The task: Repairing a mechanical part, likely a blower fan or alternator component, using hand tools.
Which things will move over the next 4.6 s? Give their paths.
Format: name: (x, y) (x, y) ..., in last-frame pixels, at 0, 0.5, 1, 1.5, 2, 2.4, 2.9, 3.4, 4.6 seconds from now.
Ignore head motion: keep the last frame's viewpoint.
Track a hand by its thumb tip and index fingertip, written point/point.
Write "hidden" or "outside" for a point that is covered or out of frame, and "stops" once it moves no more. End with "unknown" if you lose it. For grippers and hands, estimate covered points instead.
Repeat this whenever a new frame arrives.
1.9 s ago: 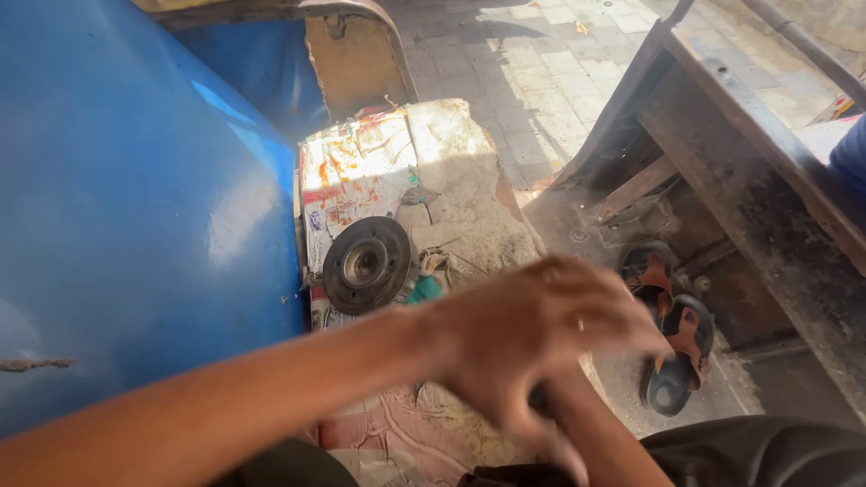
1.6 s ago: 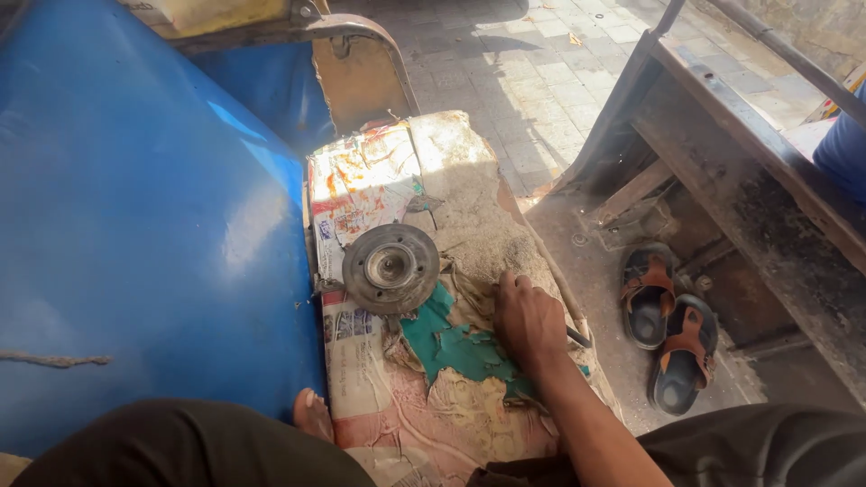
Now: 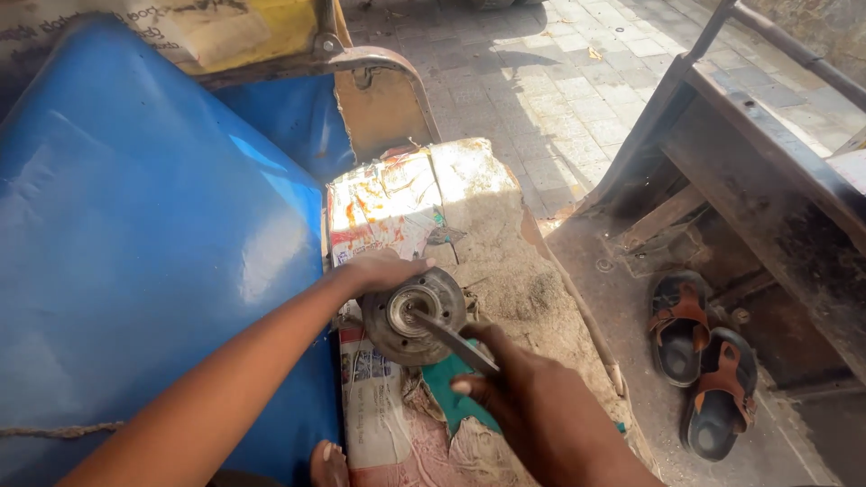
round metal rotor with central bearing: (413, 314) (468, 289) (498, 306) (479, 311) (484, 321) (502, 335) (505, 364) (467, 434) (513, 384)
long flat metal tool with dark handle: (480, 363) (554, 379) (565, 404) (583, 398) (582, 394) (565, 397) (519, 391) (555, 375) (569, 377)
left hand: (428, 252)/(401, 265) (478, 286)/(431, 297) (493, 270)/(451, 309) (504, 268)/(470, 284) (514, 296)/(476, 287) (509, 287)/(479, 284) (460, 243)/(452, 272) (447, 249)/(440, 266) (488, 295)/(464, 280)
right hand: (461, 383)/(468, 343) (523, 357)/(512, 351) (539, 381)/(523, 346) (544, 378)/(491, 340) (520, 364)/(496, 341) (522, 367)/(484, 343) (492, 367)/(472, 338) (516, 359)/(472, 329) (536, 351)/(492, 316)

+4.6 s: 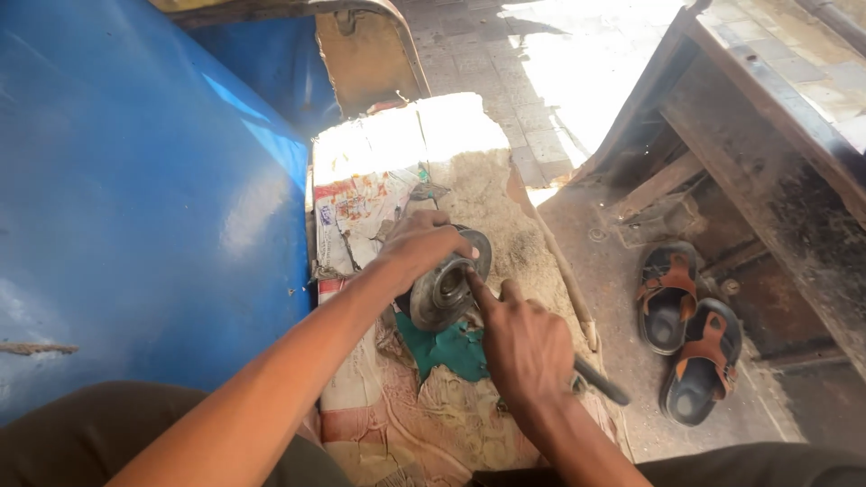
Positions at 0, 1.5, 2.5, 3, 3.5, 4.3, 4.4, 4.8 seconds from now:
long flat metal tool with dark handle: (544, 338) (548, 345) (555, 344) (550, 334) (548, 317) (539, 349) (549, 341) (525, 351)
left hand: (470, 255)/(448, 242) (471, 241)/(449, 257) (471, 233)/(446, 265) (462, 236)/(437, 256) (464, 240)/(456, 247) (483, 251)/(462, 234) (483, 249)/(463, 235) (475, 247)/(458, 242)
right hand: (514, 312)/(473, 276) (501, 309)/(480, 292) (502, 308)/(497, 306) (498, 296)/(483, 285) (514, 306)/(484, 269) (491, 293)/(488, 293) (490, 291)/(486, 288) (473, 304)/(472, 297)

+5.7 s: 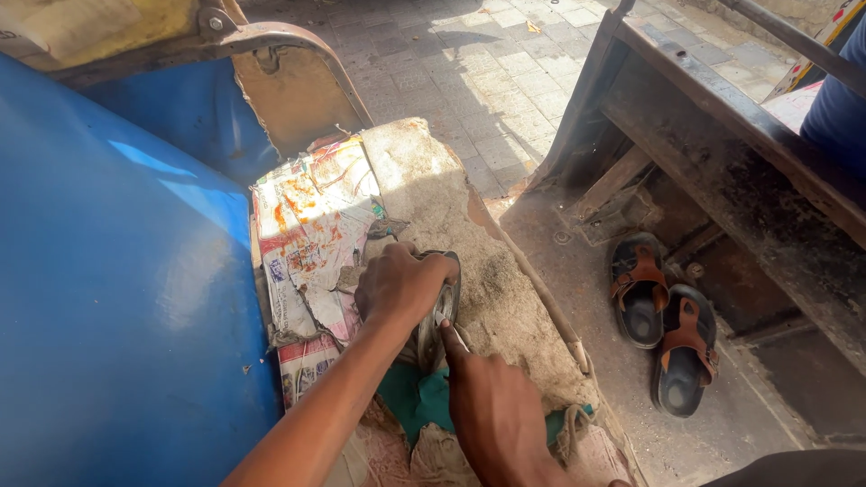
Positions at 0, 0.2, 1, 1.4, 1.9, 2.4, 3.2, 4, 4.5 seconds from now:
round metal rotor with central bearing: (437, 311) (434, 305) (431, 301) (430, 304) (428, 300) (429, 293) (421, 301) (419, 298) (412, 295)
long flat metal tool with dark handle: (484, 381) (485, 372) (480, 393) (482, 379) (494, 387) (478, 361) (464, 388) (459, 389) (472, 375)
left hand: (450, 274)/(426, 276) (441, 266)/(419, 284) (435, 258)/(423, 277) (433, 260)/(418, 275) (429, 247)/(407, 259) (429, 239)/(407, 267) (425, 246)/(412, 261) (413, 248)/(399, 261) (406, 242)/(399, 259)
right hand: (470, 363)/(451, 318) (477, 358)/(452, 304) (454, 361)/(440, 314) (479, 362)/(442, 312) (459, 361)/(436, 310) (446, 352)/(435, 301) (436, 347)/(419, 313) (437, 346)/(417, 308) (434, 347)/(413, 309)

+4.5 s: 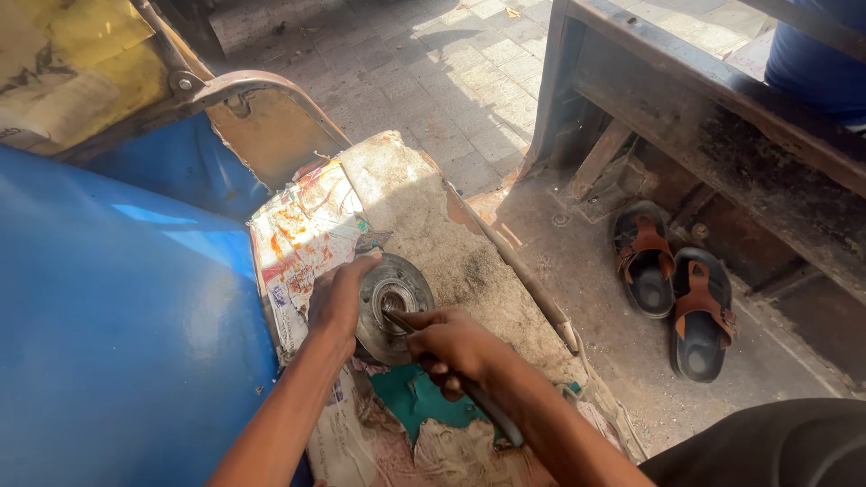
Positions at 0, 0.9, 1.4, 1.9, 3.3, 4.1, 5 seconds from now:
round metal rotor with central bearing: (390, 307) (383, 317) (378, 323) (377, 320) (387, 316) (382, 323) (388, 326)
long flat metal tool with dark handle: (457, 375) (447, 381) (450, 363) (435, 381) (421, 375) (434, 381) (455, 348)
left hand: (372, 259)/(374, 275) (383, 264)/(371, 279) (377, 252)/(367, 300) (383, 254)/(381, 275) (390, 260)/(381, 277) (390, 261)/(388, 277) (405, 263)/(382, 293)
right hand: (416, 354)/(394, 319) (435, 382)/(399, 333) (445, 379)/(396, 340) (386, 376)/(385, 336) (387, 357)/(395, 334) (406, 371)/(390, 346) (420, 341)/(400, 319)

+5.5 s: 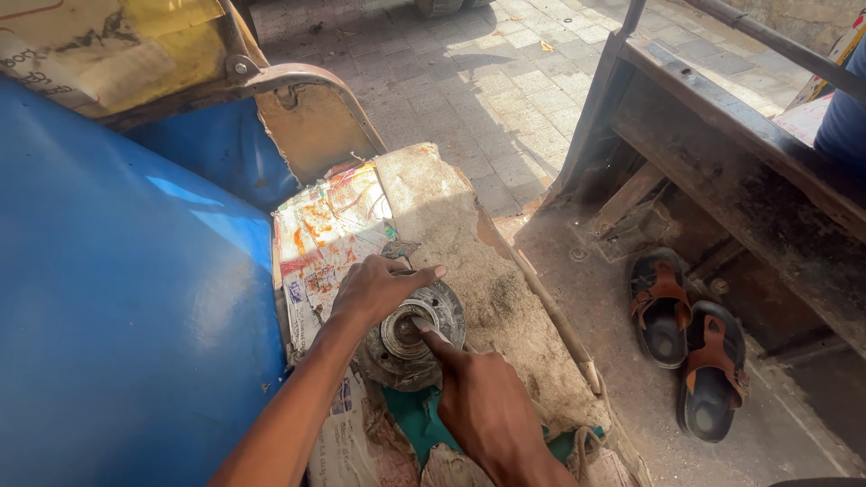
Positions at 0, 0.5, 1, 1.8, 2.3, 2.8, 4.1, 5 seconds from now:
round metal rotor with central bearing: (411, 331) (412, 336) (413, 336) (418, 333) (422, 329) (427, 327) (422, 319) (420, 307)
long flat metal tool with dark handle: (474, 383) (469, 387) (465, 385) (472, 405) (470, 383) (471, 387) (462, 376) (456, 379)
left hand: (443, 277)/(411, 297) (440, 280)/(401, 277) (439, 281)/(409, 294) (441, 274)/(402, 289) (441, 271)/(401, 288) (445, 269)/(399, 283) (437, 265)/(395, 268) (439, 259)/(402, 272)
right hand: (453, 369)/(425, 337) (446, 365)/(423, 337) (438, 374)/(413, 345) (442, 361)/(434, 338) (443, 357)/(432, 322) (438, 373)/(426, 347) (424, 350)/(426, 323) (433, 348)/(430, 328)

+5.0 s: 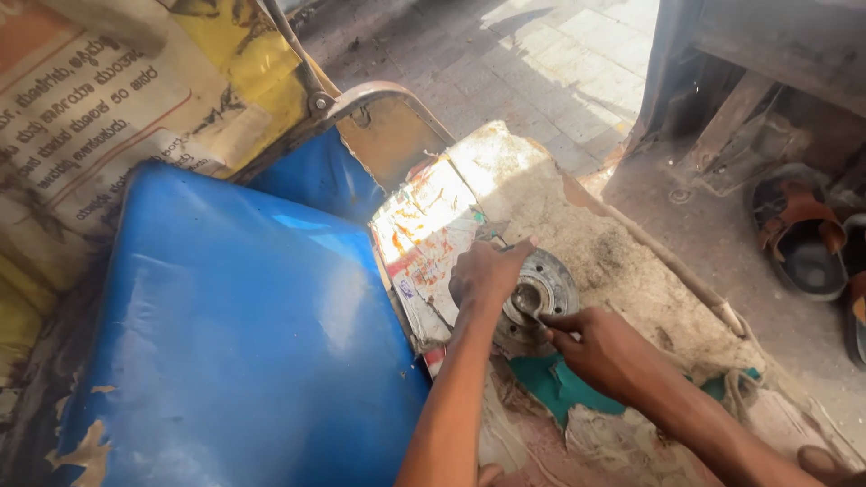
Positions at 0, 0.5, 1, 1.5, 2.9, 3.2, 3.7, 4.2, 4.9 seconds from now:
round metal rotor with central bearing: (532, 295) (545, 306) (538, 315) (539, 307) (548, 307) (550, 307) (548, 315) (548, 315) (549, 307)
long flat metal tool with dark handle: (590, 357) (656, 335) (626, 347) (596, 441) hidden hidden hidden hidden hidden
left hand: (540, 245)/(505, 265) (548, 238)/(531, 262) (569, 280)/(538, 283) (549, 263)/(537, 268) (561, 261)/(526, 273) (561, 261)/(526, 277) (567, 265)/(537, 284) (562, 262)/(531, 279) (558, 261)/(531, 280)
right hand: (559, 331)/(549, 313) (595, 323)/(583, 310) (618, 346)/(575, 316) (591, 412)/(549, 384) (580, 348)/(601, 368) (577, 343)/(596, 368) (591, 350)/(613, 372) (575, 350)/(595, 374) (573, 351)/(592, 375)

